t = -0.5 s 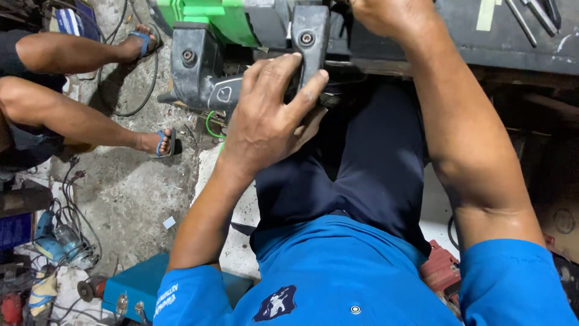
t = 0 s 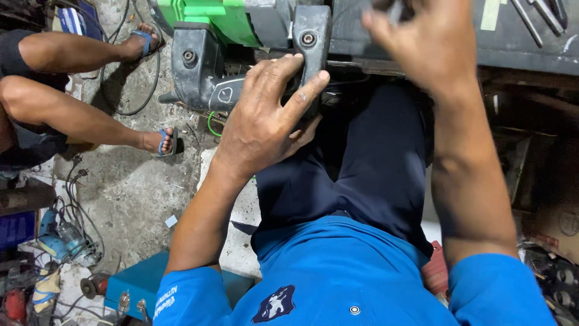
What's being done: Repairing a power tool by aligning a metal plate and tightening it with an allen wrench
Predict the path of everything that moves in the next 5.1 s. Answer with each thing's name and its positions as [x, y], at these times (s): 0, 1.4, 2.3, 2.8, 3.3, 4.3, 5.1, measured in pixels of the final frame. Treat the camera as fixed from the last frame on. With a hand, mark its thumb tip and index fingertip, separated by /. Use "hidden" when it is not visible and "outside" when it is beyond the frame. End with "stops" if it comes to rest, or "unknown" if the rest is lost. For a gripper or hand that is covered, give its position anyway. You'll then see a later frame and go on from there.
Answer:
silver allen wrench: hidden [359, 121] [344, 127] [349, 127] [349, 133] [443, 20] [381, 114]
green and gray power tool: [249, 45] [247, 46] [244, 46] [245, 46] [247, 45] [250, 47] [261, 41]
left hand: [321, 111]/[324, 75] [318, 113]/[317, 82] stops
right hand: [369, 35]/[376, 31] [316, 113]/[321, 105] [316, 105]/[319, 113] [321, 107]/[323, 108] [322, 111]/[325, 110] outside/[451, 6] [349, 91]/[354, 79]

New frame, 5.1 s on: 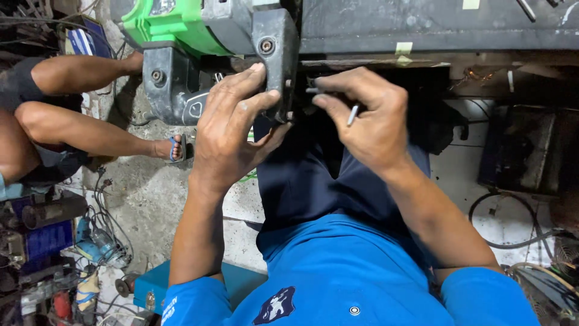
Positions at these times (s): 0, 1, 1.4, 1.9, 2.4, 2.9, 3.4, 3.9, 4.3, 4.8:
silver allen wrench: [352, 115] [327, 114] [317, 112] [324, 116] [323, 111] [315, 119] [317, 121] [321, 114] [317, 117] [326, 112]
small metal bolt: [313, 91] [292, 94] [291, 93] [290, 93] [289, 93] [288, 94] [287, 94] [289, 93] [288, 93] [294, 90]
right hand: [316, 94]/[319, 82] [291, 95]/[292, 88] [293, 88]/[299, 97] [295, 91]/[295, 88] [292, 92]/[298, 90] [294, 90]/[296, 93] [293, 93]/[295, 94] [295, 91]/[296, 94] [292, 95]/[293, 93] [299, 93]/[302, 87]

